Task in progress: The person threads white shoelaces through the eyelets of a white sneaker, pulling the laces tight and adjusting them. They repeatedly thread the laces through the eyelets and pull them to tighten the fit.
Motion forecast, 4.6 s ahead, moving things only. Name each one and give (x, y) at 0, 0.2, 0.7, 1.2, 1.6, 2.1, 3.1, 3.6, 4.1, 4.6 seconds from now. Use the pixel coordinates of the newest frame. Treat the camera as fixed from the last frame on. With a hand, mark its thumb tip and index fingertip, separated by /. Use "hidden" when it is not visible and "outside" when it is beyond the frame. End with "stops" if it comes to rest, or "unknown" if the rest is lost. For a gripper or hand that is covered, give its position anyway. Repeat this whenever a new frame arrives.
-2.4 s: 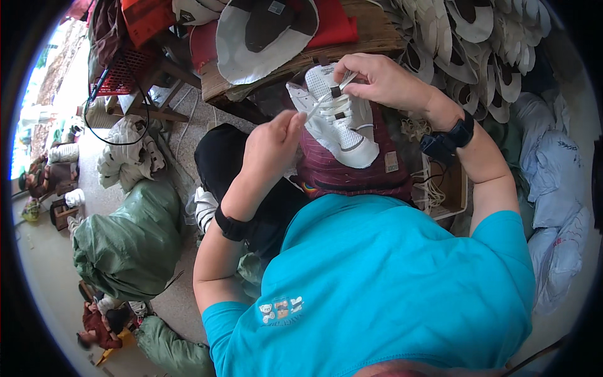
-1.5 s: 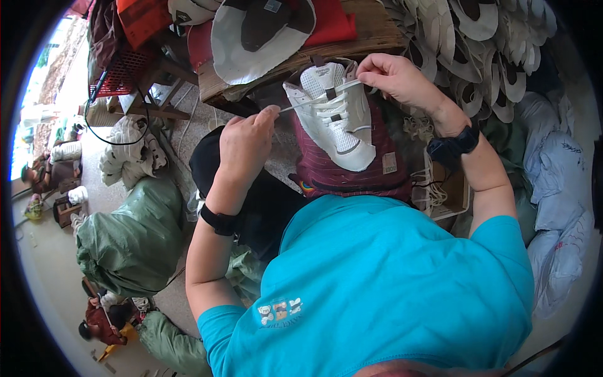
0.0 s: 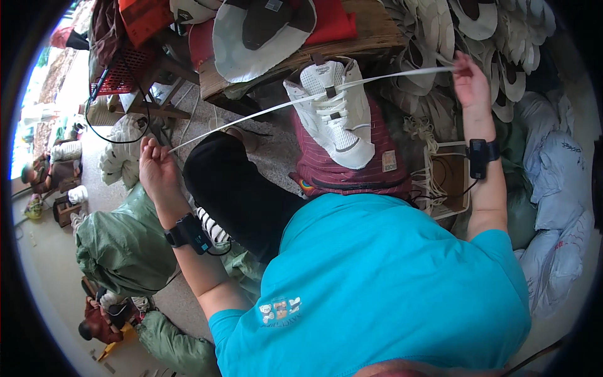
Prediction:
left hand: (146, 143)/(147, 135) (164, 124)/(164, 114) (290, 95)/(299, 95) (299, 100)/(306, 111) (304, 102)/(298, 101) (295, 104)/(293, 92) (297, 41)/(300, 53) (305, 68)/(317, 70) (282, 63)/(297, 63) (236, 83)/(250, 80)
right hand: (467, 60)/(462, 54) (476, 67)/(471, 60) (361, 75)/(357, 77) (356, 84)/(361, 97) (352, 87)/(358, 83) (358, 85)/(356, 74) (328, 61)/(330, 71) (313, 25)/(304, 37) (327, 20)/(314, 23) (369, 54)/(362, 46)

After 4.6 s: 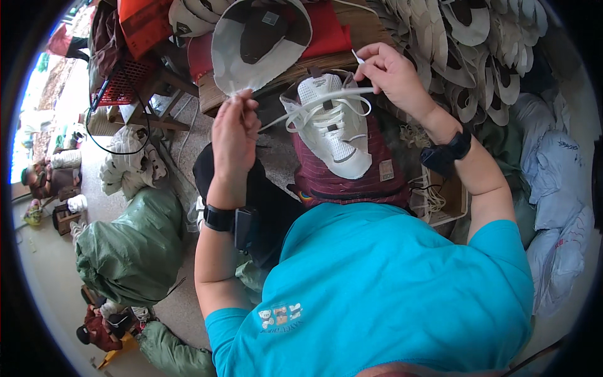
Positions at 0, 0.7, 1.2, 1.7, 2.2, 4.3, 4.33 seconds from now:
white sneaker upper: (334, 129) (334, 128) (333, 129) (333, 129) (334, 130) (356, 181) (356, 181)
white shoelace: (327, 104) (327, 106) (325, 107) (325, 106) (325, 107) (350, 155) (350, 155)
white sneaker upper with brown lining: (259, 44) (259, 44) (259, 44) (259, 44) (259, 44) (317, 76) (320, 80)
left hand: (234, 97)/(248, 94) (273, 113)/(279, 113) (286, 115)/(290, 125) (287, 111)/(291, 124) (290, 107)/(285, 103) (294, 131)/(291, 111) (288, 128)/(282, 109)
right hand: (363, 66)/(356, 58) (358, 89)/(363, 89) (353, 85)/(355, 75) (352, 87)/(344, 81) (351, 91)/(349, 87) (345, 56)/(330, 55) (354, 64)/(338, 61)

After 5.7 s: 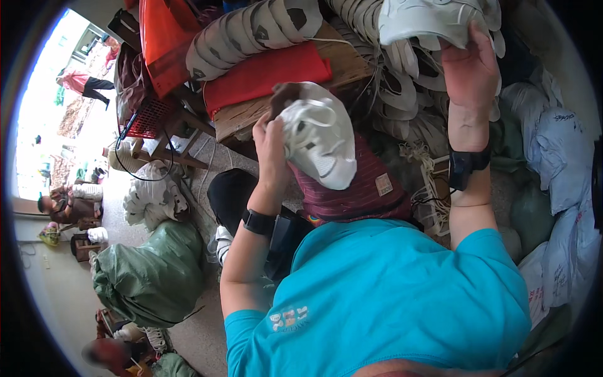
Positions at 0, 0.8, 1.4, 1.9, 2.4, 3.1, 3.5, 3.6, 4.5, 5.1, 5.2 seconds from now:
white sneaker upper: (318, 137) (334, 164) (349, 192) (349, 192) hidden hidden hidden hidden hidden hidden hidden
white sneaker upper with brown lining: (435, 21) (315, 123) (323, 133) (329, 139) (329, 139) (330, 141) (322, 120) (322, 120) (322, 120) (324, 137) (324, 138)
white shoelace: hidden hidden hidden hidden hidden (428, 186) (407, 148) (390, 141) (348, 148) (330, 140) (330, 139)
left hand: (274, 119)/(275, 111) (256, 92)/(275, 87) (261, 90)/(271, 87) (302, 109)/(294, 94) (317, 126)/(282, 109) (328, 142)/(275, 120) (347, 138)/(334, 100) (364, 142)/(362, 108) (342, 142)/(346, 156) (331, 155)/(320, 138) (331, 156)/(321, 140)
right hand: (470, 21)/(461, 5) (348, 107)/(335, 101) (354, 120)/(346, 123) (321, 89)/(315, 78) (391, 115)/(383, 117) (432, 184)/(432, 181) (410, 128)/(403, 124) (392, 129)/(379, 127) (350, 138)/(335, 132) (341, 138)/(341, 132) (340, 138)/(341, 132)

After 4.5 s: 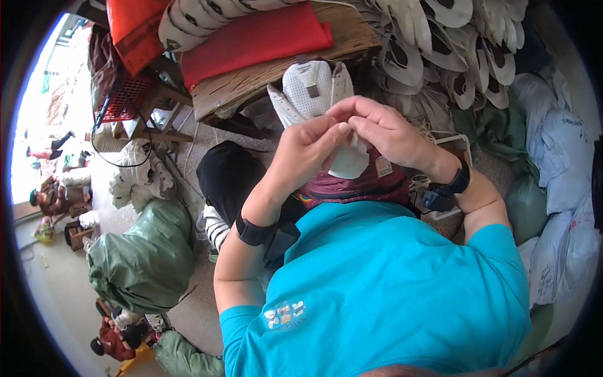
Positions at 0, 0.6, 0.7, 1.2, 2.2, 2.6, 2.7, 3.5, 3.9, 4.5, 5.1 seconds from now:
white sneaker upper with brown lining: (318, 99) (320, 116) stops
white shoelace: (351, 135) (328, 122) (328, 121) (330, 120) (322, 122) (320, 123) (320, 120) (310, 119) (317, 117) (350, 114) (317, 119)
left hand: (343, 128)/(347, 143) (328, 138)/(316, 118) (329, 139)/(317, 120) (327, 140)/(319, 120) (329, 139)/(315, 120) (329, 140)/(313, 118) (327, 138)/(311, 117) (140, 184)/(141, 180) (169, 158)/(172, 146) (291, 129)/(297, 128) (263, 162)/(264, 156)
right hand: (354, 123)/(335, 114) (341, 120)/(341, 114) (340, 119)/(342, 113) (336, 120)/(339, 116) (332, 118)/(335, 112) (328, 118)/(329, 112) (328, 117)/(330, 111) (365, 127)/(366, 123) (405, 122)/(402, 126) (484, 153)/(482, 156) (379, 102)/(369, 92)

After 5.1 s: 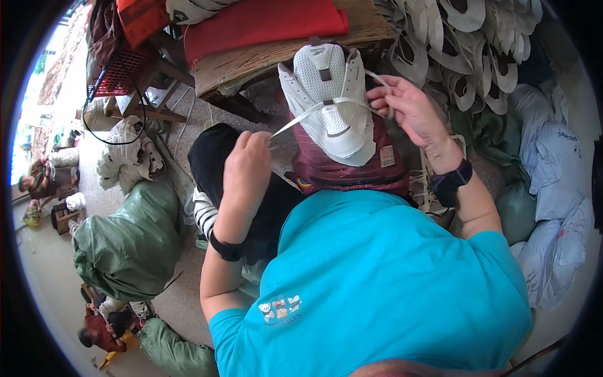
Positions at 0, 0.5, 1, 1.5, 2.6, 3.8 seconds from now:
white shoelace: (325, 103) (312, 108) (313, 108) (305, 108) (331, 103) (329, 120)
left hand: (265, 143)/(267, 137) (168, 178)/(171, 171) (159, 213)/(156, 207) (205, 135)/(207, 126) (313, 115)/(308, 107) (309, 114)/(307, 106)
right hand: (388, 93)/(379, 82) (357, 99)/(354, 111) (351, 108)/(365, 122) (346, 100)/(358, 102) (350, 109)/(359, 105) (324, 98)/(315, 91)

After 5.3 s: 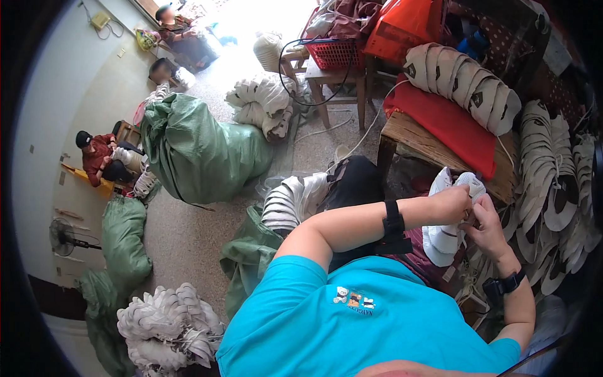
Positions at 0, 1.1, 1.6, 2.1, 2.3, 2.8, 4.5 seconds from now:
white sneaker upper with brown lining: (448, 226) (457, 223) (471, 223) (471, 223) (471, 223) (452, 212) (437, 218)
white shoelace: (452, 232) (450, 205) (475, 181) (506, 191) (513, 166) (479, 139) (454, 209)
left hand: (463, 218)/(464, 216) (459, 188)/(457, 163) (465, 196)/(473, 189) (477, 203)/(463, 220) (501, 144)/(484, 171) (484, 144)/(476, 166) (297, 95)/(306, 95)
right hand: (464, 227)/(470, 214) (466, 192)/(464, 188) (494, 165)/(496, 161) unknown

